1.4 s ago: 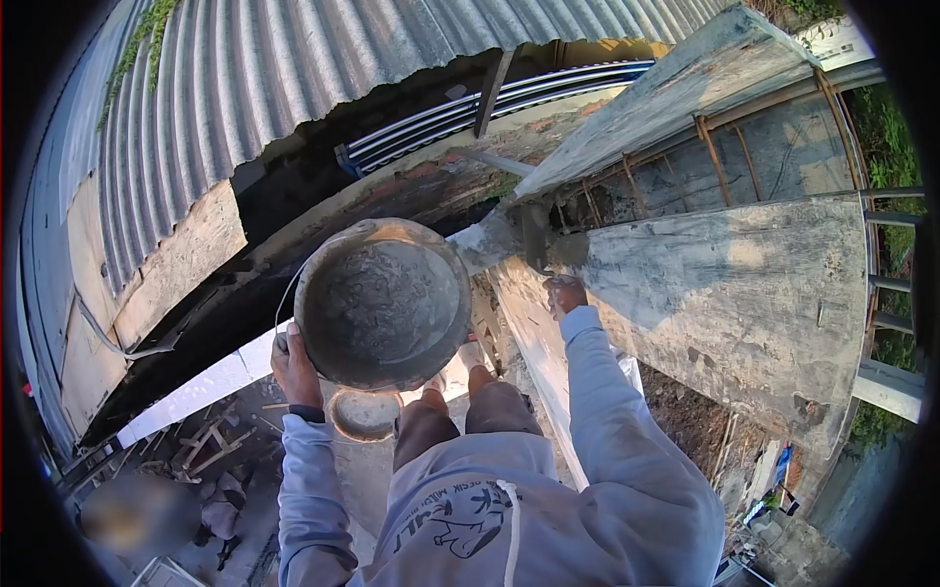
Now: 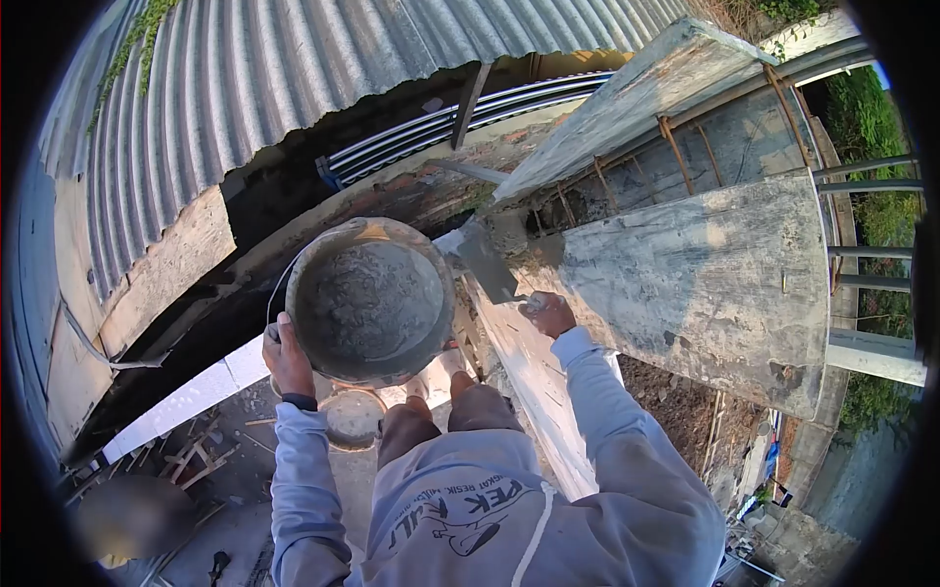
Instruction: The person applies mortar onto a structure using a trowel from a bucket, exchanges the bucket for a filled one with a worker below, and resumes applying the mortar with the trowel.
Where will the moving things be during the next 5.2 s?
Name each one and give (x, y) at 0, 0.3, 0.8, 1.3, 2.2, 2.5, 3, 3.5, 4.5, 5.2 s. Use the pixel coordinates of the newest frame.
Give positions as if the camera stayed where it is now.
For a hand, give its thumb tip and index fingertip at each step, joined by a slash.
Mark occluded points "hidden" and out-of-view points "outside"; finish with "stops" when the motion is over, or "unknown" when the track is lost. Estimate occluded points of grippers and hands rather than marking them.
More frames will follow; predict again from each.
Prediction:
metal trowel: (492, 271) (517, 263) (399, 297) (397, 323) (488, 273) (415, 271) (383, 317) (389, 320) (522, 260) (518, 253)
left hand: (278, 312)/(292, 338) (284, 308)/(297, 330) (310, 317)/(320, 336) (285, 325)/(299, 341) (292, 312)/(305, 334) (307, 317)/(314, 339) (297, 323)/(308, 339) (288, 325)/(301, 344) (278, 320)/(295, 334) (283, 315)/(300, 324)
right hand: (519, 309)/(528, 303) (530, 303)/(540, 310) (423, 297)/(431, 292) (455, 348)/(460, 321) (517, 320)/(530, 317) (450, 277)/(461, 275) (428, 334)/(427, 306) (436, 346)/(445, 322) (531, 292)/(529, 299) (515, 289)/(517, 293)

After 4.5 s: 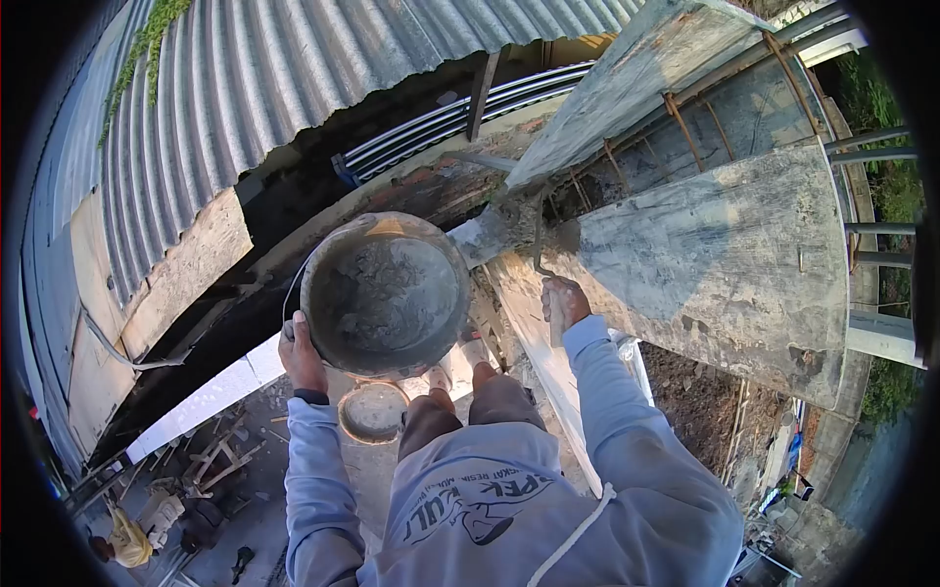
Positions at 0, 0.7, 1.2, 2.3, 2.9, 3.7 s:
metal trowel: (538, 247) (535, 241) (535, 244) (392, 300) (497, 281) (523, 249)
right hand: (548, 279)/(546, 286) (533, 277)/(535, 281) (541, 283)/(543, 291) (448, 323)/(449, 293) (534, 309)/(541, 312) (539, 289)/(545, 289)

